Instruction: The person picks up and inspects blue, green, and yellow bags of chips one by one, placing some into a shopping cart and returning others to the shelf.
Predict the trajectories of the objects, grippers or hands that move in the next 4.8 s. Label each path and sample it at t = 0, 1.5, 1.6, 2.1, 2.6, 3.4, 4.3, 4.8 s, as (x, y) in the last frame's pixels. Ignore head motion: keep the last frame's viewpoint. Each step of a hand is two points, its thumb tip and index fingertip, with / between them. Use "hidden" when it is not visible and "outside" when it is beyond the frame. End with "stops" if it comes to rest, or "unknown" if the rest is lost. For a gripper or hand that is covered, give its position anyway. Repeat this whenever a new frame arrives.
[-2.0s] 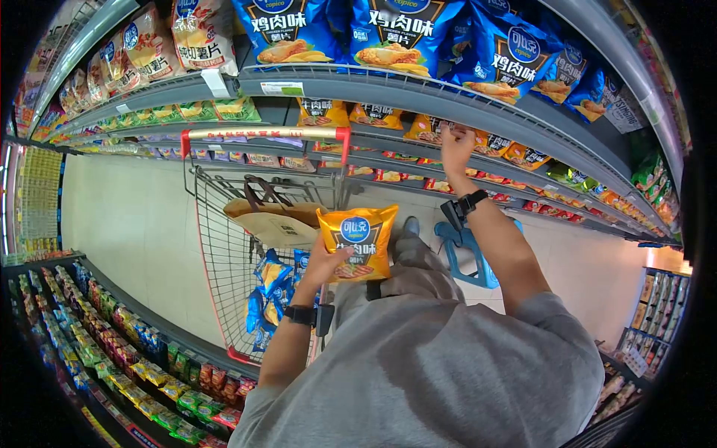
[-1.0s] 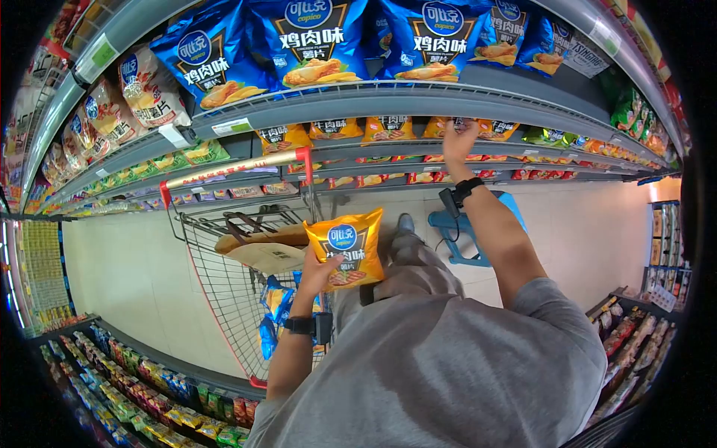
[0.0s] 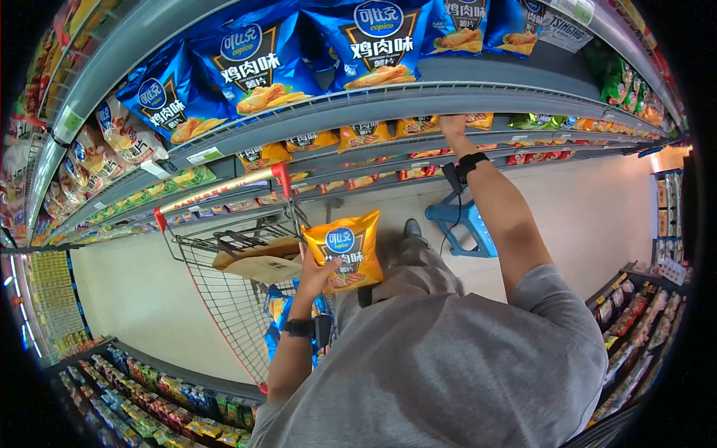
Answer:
yellow chip bag: (344, 252) (422, 232) (423, 232) (443, 204) (527, 135) (507, 120) stops
left hand: (341, 259)/(330, 238) (430, 237)/(414, 218) (431, 237)/(415, 219) (450, 209)/(434, 188) (527, 147)/(520, 124) (508, 114)/(499, 107) (441, 203)/(437, 197) (372, 280)/(369, 273)
right hand: (440, 104)/(443, 98) (491, 104)/(491, 100) (493, 104)/(490, 101) (498, 120)/(494, 117) (538, 148)/(542, 132) (517, 124)/(525, 111) (505, 162)/(509, 149) (415, 223)/(408, 220)

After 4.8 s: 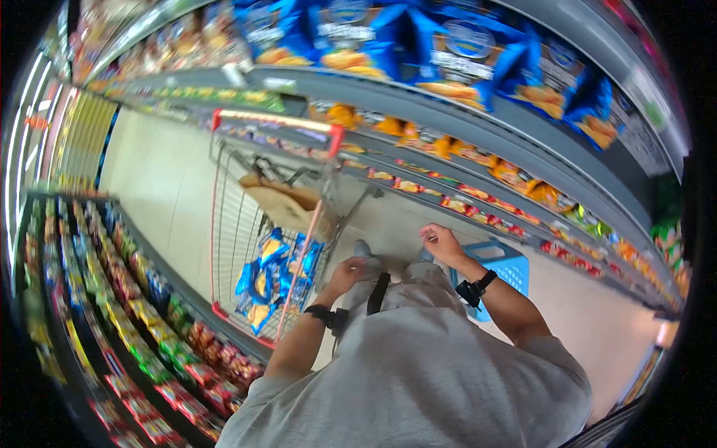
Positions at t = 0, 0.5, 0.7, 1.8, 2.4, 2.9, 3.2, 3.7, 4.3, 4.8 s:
blue chip bag: (267, 280) (267, 280) (267, 280) (214, 226) (299, 224) (328, 225) (327, 206) (285, 189) (300, 212) (316, 201)
left hand: (361, 268)/(363, 261) (270, 276)/(276, 276) (276, 299)/(288, 304) (226, 261)/(230, 259) (273, 245)/(283, 200) (314, 234)/(317, 201) (300, 219)/(287, 182) (277, 207)/(275, 183) (284, 239)/(293, 202) (273, 224)/(288, 205)
right hand: (426, 240)/(422, 234) (329, 249)/(325, 245) (309, 248)/(307, 244) (242, 242)/(244, 242) (307, 245)/(326, 216) (335, 248)/(356, 212) (333, 223)/(353, 201) (287, 245)/(284, 205) (310, 220)/(332, 193) (327, 206)/(340, 196)

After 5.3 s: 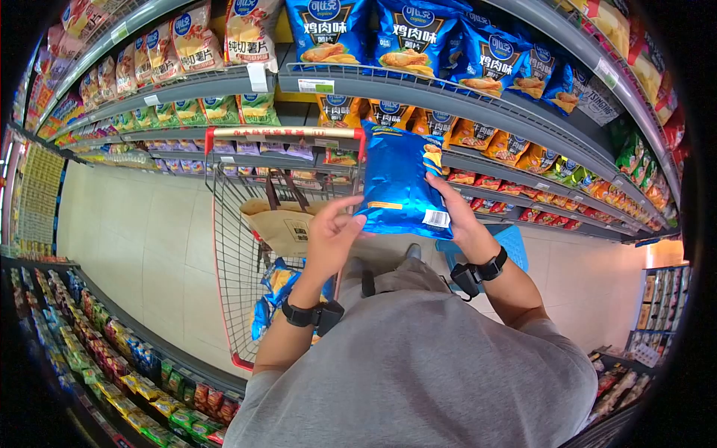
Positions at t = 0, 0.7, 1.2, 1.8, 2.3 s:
blue chip bag: (403, 183) (391, 194) (413, 174) (469, 144) (574, 115)
left hand: (361, 219)/(360, 199) (357, 232)/(361, 224) (362, 221)/(358, 198) (481, 178)/(452, 146) (568, 120)/(559, 93)
right hand: (428, 174)/(410, 177) (414, 178)/(392, 183) (433, 178)/(428, 169) (504, 211)/(510, 175) (584, 143)/(587, 124)

